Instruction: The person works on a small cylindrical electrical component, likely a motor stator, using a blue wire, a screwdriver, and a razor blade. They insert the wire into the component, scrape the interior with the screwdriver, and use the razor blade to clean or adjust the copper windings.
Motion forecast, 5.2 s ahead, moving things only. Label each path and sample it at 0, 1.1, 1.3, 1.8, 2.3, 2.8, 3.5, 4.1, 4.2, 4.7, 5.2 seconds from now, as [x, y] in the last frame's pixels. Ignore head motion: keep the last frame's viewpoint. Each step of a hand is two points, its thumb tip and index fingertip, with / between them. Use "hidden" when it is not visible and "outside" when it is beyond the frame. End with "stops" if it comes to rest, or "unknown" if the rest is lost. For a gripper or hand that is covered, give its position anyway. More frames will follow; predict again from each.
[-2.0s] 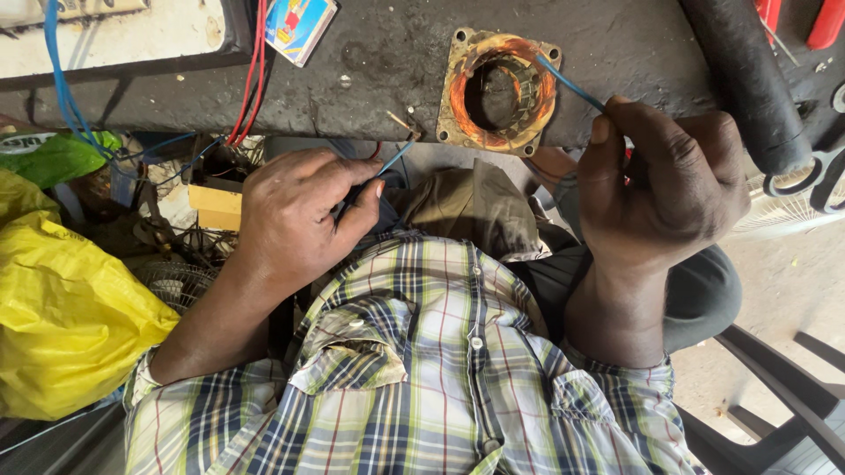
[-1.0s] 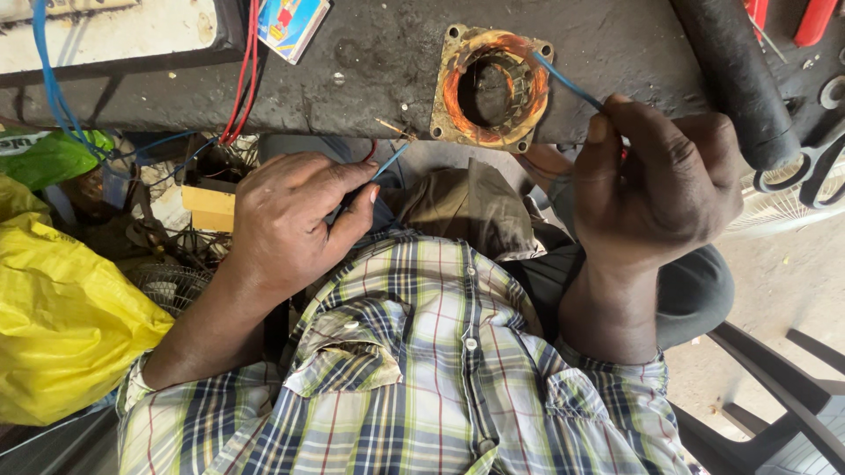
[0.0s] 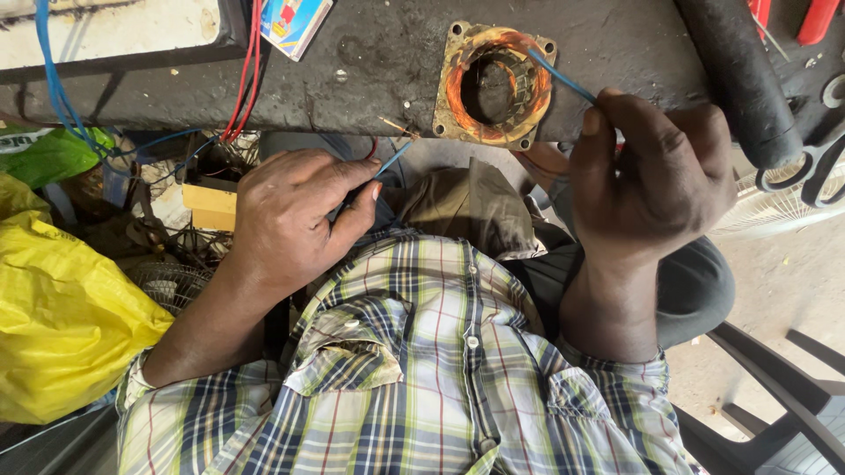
motor stator with copper windings: [495, 86] [495, 86] [495, 86] [495, 86] [495, 86] [495, 86] [495, 86] [495, 86] [495, 86] [483, 87] [493, 108]
blue test lead wire: [392, 158] [388, 156] [385, 156] [367, 170] [430, 245] [582, 323] [677, 372] hidden hidden hidden hidden
blue test lead wire: [561, 75] [563, 73] [559, 76] [598, 110] [612, 211] [660, 306] [692, 370] hidden hidden hidden hidden
left hand: [375, 190]/[366, 171] [373, 189]/[365, 165] [370, 188]/[362, 168] [351, 203]/[343, 186] [418, 279]/[424, 243] [558, 366]/[575, 313] [430, 159]/[363, 13] [441, 175]/[386, 10] [442, 174]/[392, 11] [459, 168]/outside [466, 185]/[444, 11]
right hand: [599, 104]/[616, 96] [594, 105]/[614, 99] [595, 111]/[614, 102] [631, 148]/[654, 139] [606, 274]/[600, 251] [520, 309]/[538, 268] [771, 382]/[767, 370] [785, 324]/outside [830, 335]/outside [575, 212]/[656, 152] [493, 159]/[589, 66]

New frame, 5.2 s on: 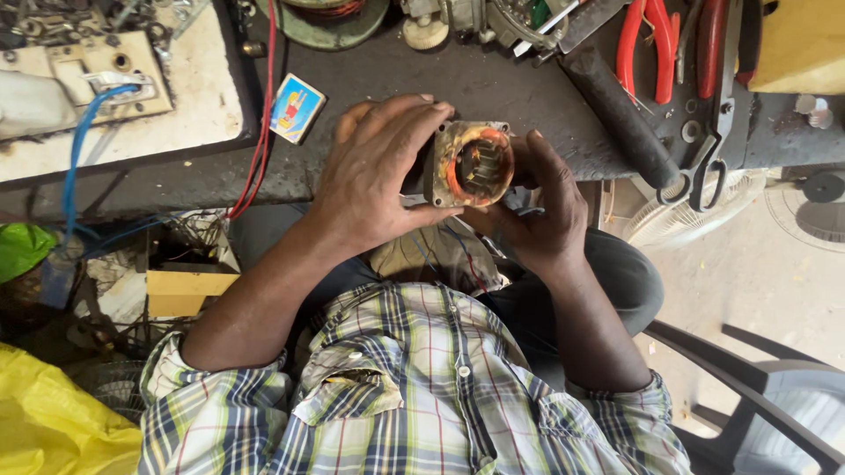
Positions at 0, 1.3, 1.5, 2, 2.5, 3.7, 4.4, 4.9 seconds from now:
motor stator with copper windings: [471, 164] [462, 150] [456, 146] [453, 153] [453, 143] [441, 141] stops
left hand: [458, 219]/[444, 104] [458, 212]/[411, 92] [457, 211]/[399, 91] [451, 217]/[399, 124] [451, 206]/[409, 112] [451, 201]/[382, 92] [454, 204]/[385, 103] [441, 196]/[369, 83]
right hand: [475, 199]/[535, 132] [467, 198]/[500, 138] [467, 191]/[498, 135] [461, 182]/[481, 130] [468, 176]/[484, 123] [464, 178]/[484, 128] [463, 175]/[475, 123] [458, 181]/[486, 130]

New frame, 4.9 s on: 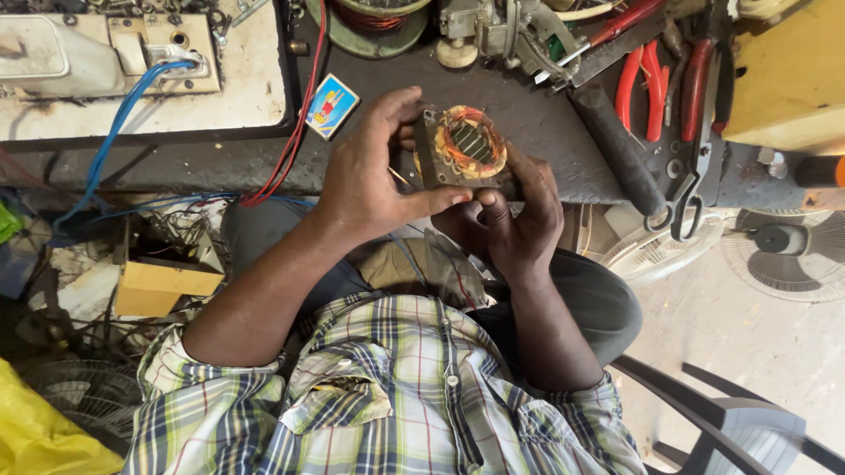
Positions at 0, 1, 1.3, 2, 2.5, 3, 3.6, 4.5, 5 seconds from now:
motor stator with copper windings: [461, 149] [470, 155] [468, 157] [463, 159] [453, 158] [452, 163] [450, 169] [455, 179] [458, 182]
left hand: [461, 203]/[409, 91] [453, 201]/[420, 97] [447, 202]/[417, 95] [441, 193]/[418, 89] [439, 195]/[415, 86] [444, 212]/[415, 105] [454, 225]/[427, 117] [453, 234]/[435, 138] [453, 235]/[448, 135]
right hand: [476, 192]/[506, 149] [479, 213]/[520, 159] [480, 218]/[517, 161] [469, 230]/[509, 171] [503, 230]/[529, 146] [475, 234]/[477, 138] [498, 230]/[504, 155] [480, 227]/[503, 164] [478, 228]/[505, 173]

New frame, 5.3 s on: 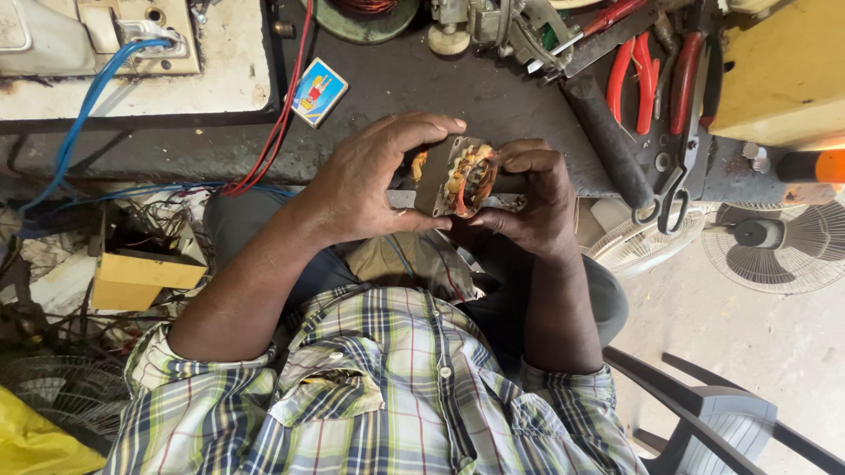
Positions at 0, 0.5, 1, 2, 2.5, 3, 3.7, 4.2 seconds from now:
motor stator with copper windings: [456, 177] [454, 160] [457, 166] [460, 165] [456, 159] [456, 159] [461, 163] [495, 172]
left hand: [449, 231]/[445, 133] [449, 221]/[435, 107] [446, 219]/[446, 121] [448, 226]/[445, 119] [448, 217]/[437, 105] [445, 215]/[430, 102] [441, 204]/[421, 104] [448, 174]/[446, 110]
right hand: [474, 222]/[510, 166] [468, 203]/[505, 163] [477, 201]/[496, 160] [480, 203]/[506, 161] [472, 197]/[487, 155] [476, 200]/[486, 155] [467, 223]/[487, 172] [504, 221]/[490, 165]

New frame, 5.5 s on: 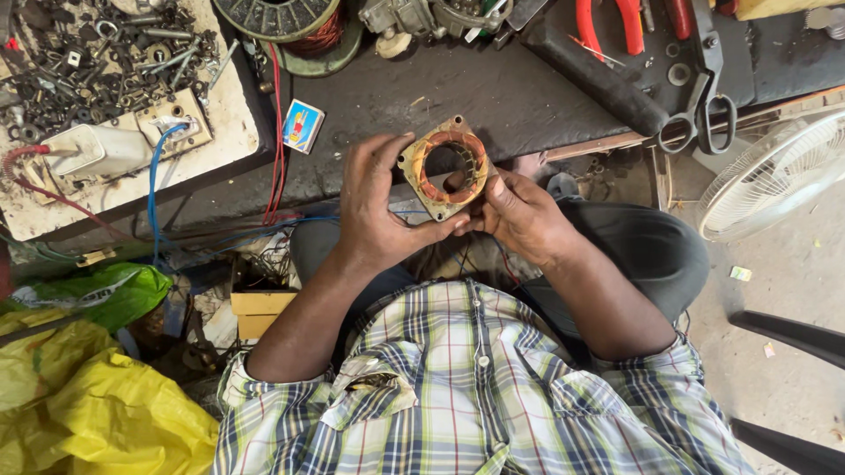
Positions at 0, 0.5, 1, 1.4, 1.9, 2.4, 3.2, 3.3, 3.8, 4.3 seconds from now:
motor stator with copper windings: [446, 168] [452, 171] [441, 188] [438, 188] [439, 185] [431, 170] [438, 157] [439, 155] [441, 155] [434, 146]
left hand: [462, 220]/[409, 136] [463, 220]/[409, 142] [453, 217]/[402, 155] [451, 216]/[401, 155] [450, 219]/[396, 160] [440, 204]/[387, 161] [436, 197]/[399, 154] [435, 195]/[398, 154] [433, 204]/[402, 152] [422, 192]/[393, 138]
right hand: [498, 180]/[454, 174] [495, 189]/[462, 162] [466, 245]/[475, 168] [463, 247]/[475, 168] [465, 232]/[469, 155] [471, 193]/[466, 136] [469, 165]/[456, 124] [470, 166]/[458, 124] [477, 170]/[469, 137] [471, 170]/[467, 122]

